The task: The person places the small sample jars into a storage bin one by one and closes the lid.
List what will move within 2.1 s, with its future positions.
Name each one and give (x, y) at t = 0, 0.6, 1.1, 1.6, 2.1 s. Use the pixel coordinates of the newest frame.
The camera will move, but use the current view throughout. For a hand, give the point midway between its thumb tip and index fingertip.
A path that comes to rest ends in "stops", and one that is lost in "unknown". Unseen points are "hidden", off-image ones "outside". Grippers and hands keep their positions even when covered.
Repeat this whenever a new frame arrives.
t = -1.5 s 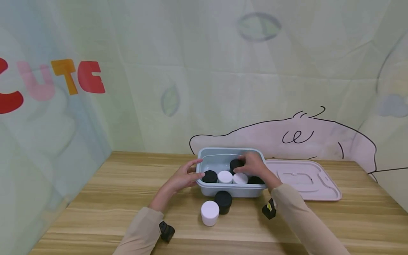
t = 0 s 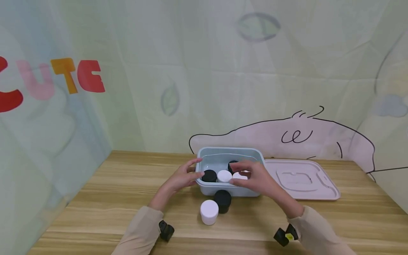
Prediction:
right hand: (222, 173) (202, 202) (201, 210) (198, 218) (197, 215)

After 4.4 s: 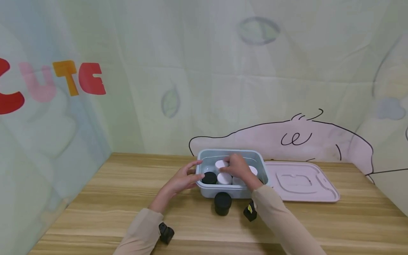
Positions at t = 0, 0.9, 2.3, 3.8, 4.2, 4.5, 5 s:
small black jar: (222, 203) (222, 203) (222, 203) (219, 203) (219, 204) (221, 195) (222, 170)
right hand: (217, 168) (218, 161) (223, 197) (209, 200) (210, 200) (213, 190) (214, 166)

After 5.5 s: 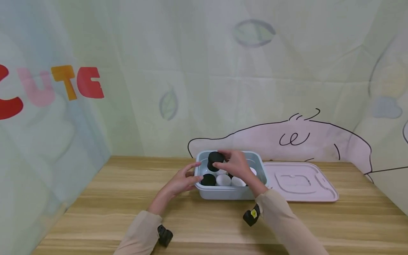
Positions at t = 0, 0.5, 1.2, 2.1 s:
small black jar: (215, 161) (209, 163) (208, 168) (207, 170)
right hand: (208, 157) (201, 159) (198, 168) (206, 160)

